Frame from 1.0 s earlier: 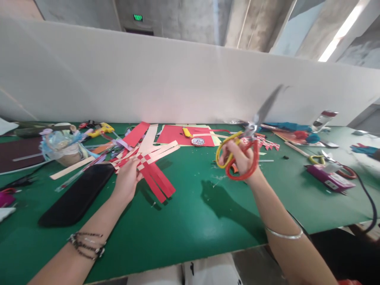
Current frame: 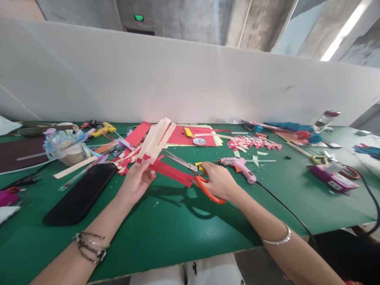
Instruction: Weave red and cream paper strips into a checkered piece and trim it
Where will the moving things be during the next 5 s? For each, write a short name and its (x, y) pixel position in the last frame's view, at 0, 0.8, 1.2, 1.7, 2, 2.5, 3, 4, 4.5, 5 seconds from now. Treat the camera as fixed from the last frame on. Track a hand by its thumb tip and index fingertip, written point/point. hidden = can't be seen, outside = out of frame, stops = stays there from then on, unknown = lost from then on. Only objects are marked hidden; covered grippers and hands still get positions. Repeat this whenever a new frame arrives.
scissors with orange and yellow handles: (196, 170) (194, 173) (195, 174) (194, 175) (194, 176) (193, 177) (195, 177) (190, 176) stops
red and cream woven paper piece: (145, 162) (149, 163) (149, 163) (151, 164) (151, 164) (153, 164) (153, 164) (149, 158) (147, 160) (149, 161)
left hand: (145, 161)/(139, 164) (149, 162)/(148, 162) (148, 162)/(143, 172) (150, 162)/(146, 168) (149, 163)/(147, 169) (151, 164)/(148, 168) (152, 163)/(147, 169) (143, 158)/(138, 163) (145, 159)/(141, 160) (146, 161)/(142, 163)
right hand: (185, 180)/(194, 178) (186, 182)/(191, 178) (190, 183)/(193, 183) (189, 184)/(197, 184) (188, 185)/(196, 185) (187, 185)/(197, 188) (189, 185)/(199, 187) (177, 189)/(186, 184) (178, 186)/(189, 181) (177, 188)/(190, 186)

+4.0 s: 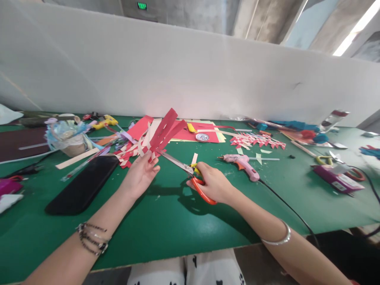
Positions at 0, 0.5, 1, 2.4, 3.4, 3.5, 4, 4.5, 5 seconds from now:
scissors with orange and yellow handles: (192, 172) (193, 170) (192, 172) (193, 174) (200, 161) (200, 160) (201, 160) (212, 137) (217, 124)
red and cream woven paper piece: (151, 151) (149, 154) (152, 154) (150, 151) (139, 144) (137, 143) (142, 144) (175, 148) (200, 141)
left hand: (145, 151)/(140, 157) (148, 153)/(143, 153) (149, 154)/(144, 157) (148, 155)/(142, 156) (136, 147)/(134, 144) (132, 147)/(130, 145) (137, 148)/(137, 144) (163, 150)/(166, 148) (159, 164)/(160, 155)
right hand: (179, 184)/(188, 180) (180, 181)/(191, 176) (179, 183)/(192, 182) (180, 185)/(197, 184) (188, 174)/(199, 176) (188, 175)/(199, 176) (188, 174)/(201, 174) (186, 155)/(194, 147) (193, 133)/(202, 132)

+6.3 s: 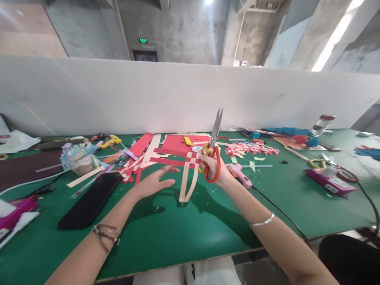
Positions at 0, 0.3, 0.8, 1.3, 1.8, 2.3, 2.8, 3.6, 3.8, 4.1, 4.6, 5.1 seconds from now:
scissors with orange and yellow handles: (213, 146) (202, 156) (196, 170) (192, 180) stops
red and cream woven paper piece: (193, 159) (185, 172) (156, 155) (148, 152) (151, 154) stops
left hand: (164, 181)/(166, 171) (176, 178)/(176, 187) (147, 161)/(153, 169) (138, 158)/(144, 165) (142, 160)/(146, 166) (141, 159)/(145, 165) (137, 158)/(144, 160) stops
right hand: (189, 158)/(196, 157) (181, 168)/(189, 167) (183, 180)/(196, 181) (181, 191)/(196, 189) stops

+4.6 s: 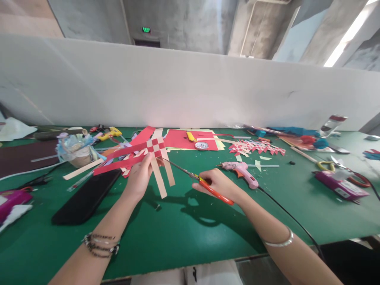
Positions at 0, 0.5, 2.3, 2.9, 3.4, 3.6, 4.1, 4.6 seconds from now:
red and cream woven paper piece: (156, 147) (155, 147) (154, 148) (154, 147) (155, 148) (154, 148) (152, 147) (145, 146)
left hand: (142, 153)/(150, 156) (142, 152)/(149, 155) (139, 154)/(144, 156) (139, 154)/(148, 156) (139, 154)/(145, 158) (139, 154)/(147, 156) (138, 153)/(146, 156) (131, 150)/(138, 155)

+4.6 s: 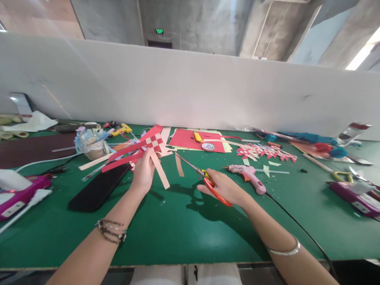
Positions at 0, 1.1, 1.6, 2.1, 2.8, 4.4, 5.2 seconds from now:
scissors with orange and yellow handles: (202, 173) (197, 181) (198, 182) (197, 182) (202, 172) (202, 174) (201, 175)
red and cream woven paper piece: (154, 143) hidden (166, 146) (166, 146) (157, 145) (164, 141) (167, 142)
right hand: (189, 189)/(203, 187) (184, 196)/(201, 194) (184, 196)/(202, 195) (184, 194)/(205, 194) (188, 182)/(204, 187) (186, 183)/(197, 185) (186, 183)/(200, 188)

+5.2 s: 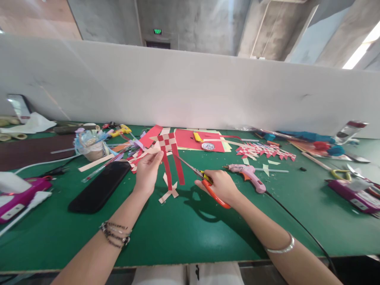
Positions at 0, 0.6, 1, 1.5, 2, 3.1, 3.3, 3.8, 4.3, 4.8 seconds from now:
left hand: (154, 153)/(155, 153) (154, 153)/(155, 153) (154, 153)/(155, 154) (155, 153)/(154, 157) (151, 151)/(150, 155) (154, 153)/(153, 158) (156, 154)/(155, 161) (156, 154)/(153, 162) stops
right hand: (187, 183)/(201, 187) (187, 183)/(202, 189) (186, 184)/(204, 189) (186, 185)/(203, 189) (187, 185)/(203, 188) (185, 192)/(198, 190) stops

